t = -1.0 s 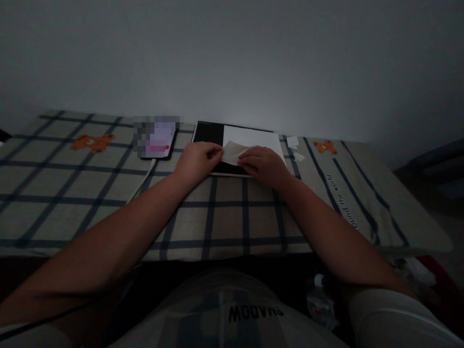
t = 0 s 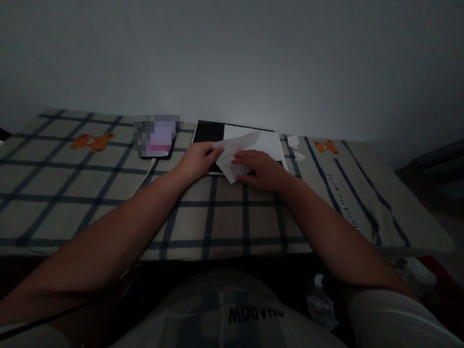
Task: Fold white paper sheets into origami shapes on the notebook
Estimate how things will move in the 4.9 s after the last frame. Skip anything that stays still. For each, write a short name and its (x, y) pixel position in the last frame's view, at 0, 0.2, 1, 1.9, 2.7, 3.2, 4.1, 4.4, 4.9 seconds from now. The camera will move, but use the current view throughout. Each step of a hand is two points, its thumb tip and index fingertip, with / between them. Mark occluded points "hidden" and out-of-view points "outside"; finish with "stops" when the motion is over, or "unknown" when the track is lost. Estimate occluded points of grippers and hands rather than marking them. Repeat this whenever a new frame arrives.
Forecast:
white paper sheet with creases: (236, 156) (233, 156) (235, 153) (238, 151) stops
left hand: (223, 149)/(222, 157) (217, 151)/(218, 139) (230, 177)/(236, 154) (230, 172)/(230, 175) (223, 161)/(228, 155) (239, 175)/(245, 169) (242, 183)/(245, 166) (242, 183)/(245, 164) (243, 183)/(245, 161)
right hand: (237, 178)/(229, 164) (235, 182)/(229, 169) (239, 179)/(230, 170) (245, 178)/(238, 173) (250, 165)/(248, 168) (248, 160)/(245, 162) (249, 169)/(245, 169) (249, 169)/(245, 168) (253, 165)/(246, 164)

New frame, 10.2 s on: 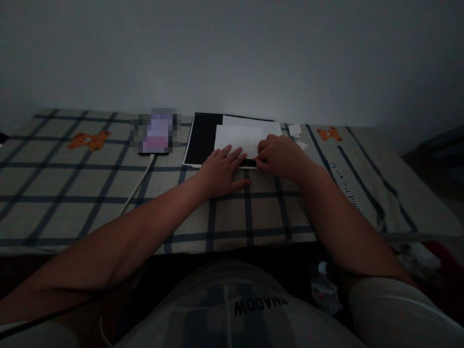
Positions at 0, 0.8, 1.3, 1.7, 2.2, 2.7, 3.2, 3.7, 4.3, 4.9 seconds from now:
left hand: (249, 181)/(245, 154) (249, 181)/(245, 154) (248, 180)/(244, 154) (242, 176)/(235, 152) (233, 171)/(222, 148) (238, 168)/(230, 142) (243, 174)/(238, 155) (234, 166)/(217, 163) (231, 161)/(223, 160) (234, 167)/(232, 157)
right hand: (257, 158)/(260, 161) (254, 159)/(257, 164) (254, 161)/(256, 165) (253, 161)/(256, 165) (253, 161)/(256, 166) (254, 161)/(255, 167) (254, 155)/(252, 157) (254, 154)/(250, 152) (262, 142)/(259, 123) (253, 153)/(240, 139)

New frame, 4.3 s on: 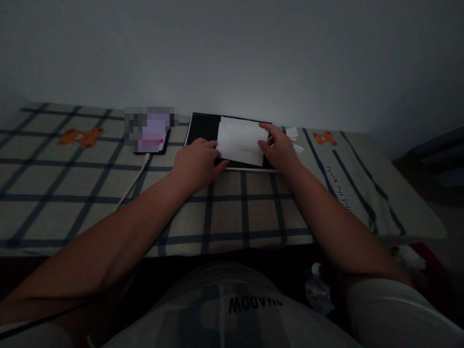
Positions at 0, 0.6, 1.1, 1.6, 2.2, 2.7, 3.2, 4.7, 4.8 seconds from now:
white paper sheet with creases: (241, 143) (239, 146) (237, 149) (234, 159) (231, 160) (233, 160) (234, 156) stops
left hand: (228, 162)/(220, 161) (231, 168)/(230, 158) (229, 166)/(227, 159) (224, 162)/(228, 155) (217, 155)/(224, 152) (229, 174)/(230, 158) (229, 166)/(233, 160) (228, 159)/(229, 162) (228, 159)/(229, 161)
right hand: (260, 144)/(256, 125) (250, 155)/(238, 141) (251, 157)/(242, 158) (241, 175)/(232, 170) (243, 176)/(231, 166) (240, 173)/(232, 166) (241, 172)/(234, 165) (248, 163)/(243, 169) (247, 162)/(244, 168)

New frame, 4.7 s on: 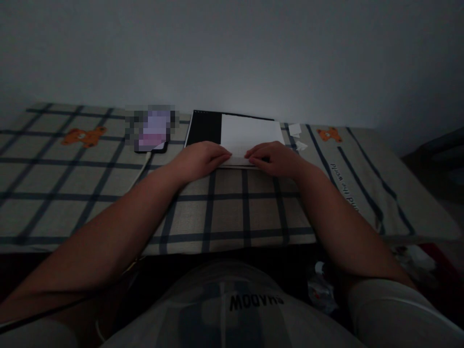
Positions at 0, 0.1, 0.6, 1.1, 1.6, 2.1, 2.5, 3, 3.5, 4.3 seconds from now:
left hand: (229, 157)/(231, 160) (228, 157)/(230, 159) (230, 157)/(233, 156) (249, 186)/(247, 163) (250, 187)/(248, 162) (248, 185)/(248, 161) stops
right hand: (249, 161)/(244, 166) (249, 160)/(245, 165) (246, 159)/(242, 164) (247, 159)/(240, 161) (248, 158)/(242, 161) (249, 158)/(242, 161) (249, 159)/(241, 161) (249, 159)/(240, 160) (250, 159)/(241, 161) (252, 157)/(243, 156)

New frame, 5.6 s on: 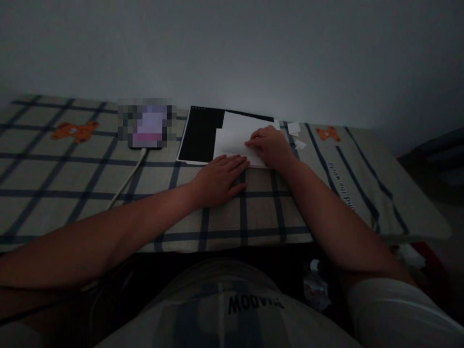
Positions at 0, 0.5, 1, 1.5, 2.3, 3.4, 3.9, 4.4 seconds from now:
left hand: (244, 185)/(248, 163) (244, 185)/(247, 162) (245, 186)/(247, 161) (244, 186)/(247, 161) (244, 187)/(244, 161) (245, 192)/(243, 161) stops
right hand: (254, 144)/(244, 146) (251, 150)/(243, 150) (251, 152)/(244, 150) (253, 152)/(245, 149) (250, 155)/(243, 154) (252, 157)/(244, 153) (252, 154)/(244, 153) (248, 161)/(244, 162)

